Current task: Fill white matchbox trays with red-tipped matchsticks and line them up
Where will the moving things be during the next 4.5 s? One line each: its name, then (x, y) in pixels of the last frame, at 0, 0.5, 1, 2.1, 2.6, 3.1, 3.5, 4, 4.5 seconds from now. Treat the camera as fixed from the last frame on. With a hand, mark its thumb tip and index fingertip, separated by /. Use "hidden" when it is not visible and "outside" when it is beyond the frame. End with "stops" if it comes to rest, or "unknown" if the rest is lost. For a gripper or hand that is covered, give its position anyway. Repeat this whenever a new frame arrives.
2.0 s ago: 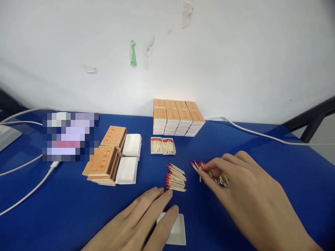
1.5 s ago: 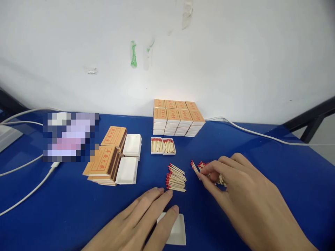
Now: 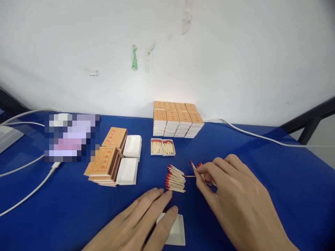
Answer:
white matchbox tray: (173, 230) (173, 230) (173, 230) (173, 230) (173, 230) (173, 230) (173, 230) (174, 229) (177, 223)
left hand: (160, 237)/(173, 209) (160, 236)/(172, 208) (162, 238)/(175, 210) (163, 239)/(175, 209) (162, 236)/(174, 208) (160, 238)/(172, 209) (160, 240)/(173, 211) (161, 241)/(175, 216) (164, 237)/(177, 213)
right hand: (202, 170)/(203, 184) (189, 171)/(186, 178) (195, 171)/(198, 180) (187, 175)/(189, 182) (186, 173)/(182, 177) (187, 176)/(172, 168) (191, 169)/(181, 168) (195, 167)/(199, 175) (196, 164)/(196, 172)

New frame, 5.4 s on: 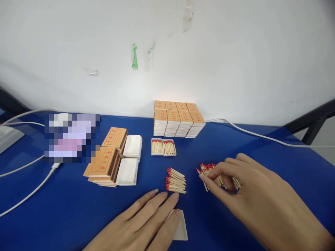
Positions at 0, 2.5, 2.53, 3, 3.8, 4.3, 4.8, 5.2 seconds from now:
right hand: (205, 172)/(215, 184) (188, 177)/(186, 189) (187, 178)/(185, 191) (201, 176)/(198, 177) (194, 170)/(188, 169) (184, 174)/(185, 179) (182, 173)/(182, 177) (202, 165)/(206, 172)

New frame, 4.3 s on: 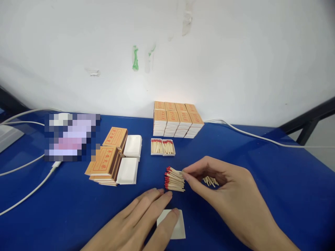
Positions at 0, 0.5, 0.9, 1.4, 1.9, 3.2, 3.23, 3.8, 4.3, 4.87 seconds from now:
right hand: (184, 173)/(184, 178) (182, 173)/(182, 176) (201, 165)/(205, 171) (207, 170)/(212, 185) (188, 175)/(191, 186) (180, 179)/(181, 182) (180, 180)/(181, 182) (204, 167)/(209, 175) (207, 172)/(211, 185) (180, 173)/(180, 179)

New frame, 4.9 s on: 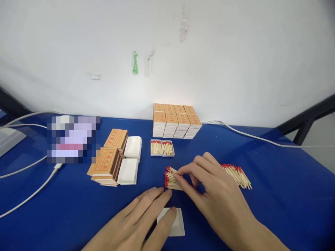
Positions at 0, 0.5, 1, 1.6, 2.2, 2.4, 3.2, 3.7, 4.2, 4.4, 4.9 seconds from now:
white matchbox tray: (172, 222) (172, 222) (172, 224) (164, 206) (163, 205) (162, 206) (160, 206) (162, 207) (168, 210) (169, 216) (168, 214)
bunch of red-tipped matchsticks: (173, 179) (173, 179) (173, 178) (173, 176) (183, 167) (188, 164) (162, 204) (161, 208) (167, 210) (169, 216) (168, 214)
left hand: (162, 235)/(172, 211) (163, 236)/(171, 214) (156, 234)/(171, 221) (150, 214)/(164, 202) (153, 215)/(161, 194) (154, 212)/(161, 200) (153, 215)/(157, 185) (156, 217)/(160, 191) (154, 221)/(164, 198) (160, 227)/(166, 193) (155, 221)/(167, 195)
right hand: (179, 173)/(179, 179) (174, 186)/(175, 173) (171, 182)/(170, 177) (174, 176)/(171, 181) (183, 165)/(186, 172) (186, 165)/(190, 169) (169, 206)/(164, 211) (169, 216)/(168, 210) (177, 189)/(175, 191) (181, 171)/(178, 171) (178, 219)/(180, 216)

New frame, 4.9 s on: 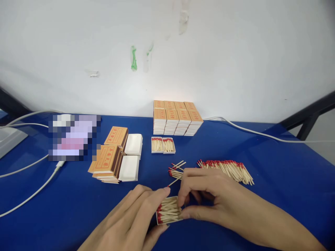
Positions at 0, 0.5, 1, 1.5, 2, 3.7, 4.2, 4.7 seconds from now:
white matchbox tray: (170, 210) (172, 211) (169, 213) (169, 212) (167, 206) (167, 202) (167, 201) (167, 199)
bunch of red-tipped matchsticks: (169, 210) (171, 211) (168, 213) (168, 212) (166, 208) (166, 202) (167, 201) (167, 199)
small bunch of red-tipped matchsticks: (176, 172) (176, 172) (176, 175) (180, 167) (167, 200) hidden hidden hidden
left hand: (157, 216)/(168, 192) (158, 217)/(170, 192) (160, 221)/(170, 194) (160, 216)/(169, 191) (159, 212)/(162, 186) (147, 215)/(166, 195) (147, 217)/(168, 200) (154, 214)/(166, 185)
right hand: (179, 214)/(181, 212) (178, 183)/(182, 187) (180, 173)/(179, 173) (184, 166)/(182, 171) (178, 192)/(172, 200) (176, 203)/(178, 209) (176, 196)/(176, 198) (183, 184)/(173, 179)

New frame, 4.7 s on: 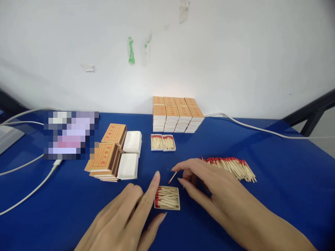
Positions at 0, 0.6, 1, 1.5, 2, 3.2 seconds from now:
white matchbox tray: (167, 198) (169, 207) (167, 206) (165, 203) (165, 204) (181, 143)
bunch of red-tipped matchsticks: (167, 198) (168, 207) (167, 206) (165, 203) (165, 204) (181, 143)
red-tipped matchstick: (173, 177) (181, 167) (181, 168) (167, 188) hidden hidden
left hand: (153, 214)/(165, 183) (162, 216)/(162, 195) (160, 215)/(162, 194) (162, 212)/(159, 197) (165, 216)/(160, 202) (148, 209)/(160, 190)
right hand: (183, 182)/(173, 177) (186, 167)/(186, 171) (187, 167)/(187, 172) (178, 185)/(173, 192) (172, 194)/(169, 203) (179, 147)/(177, 136)

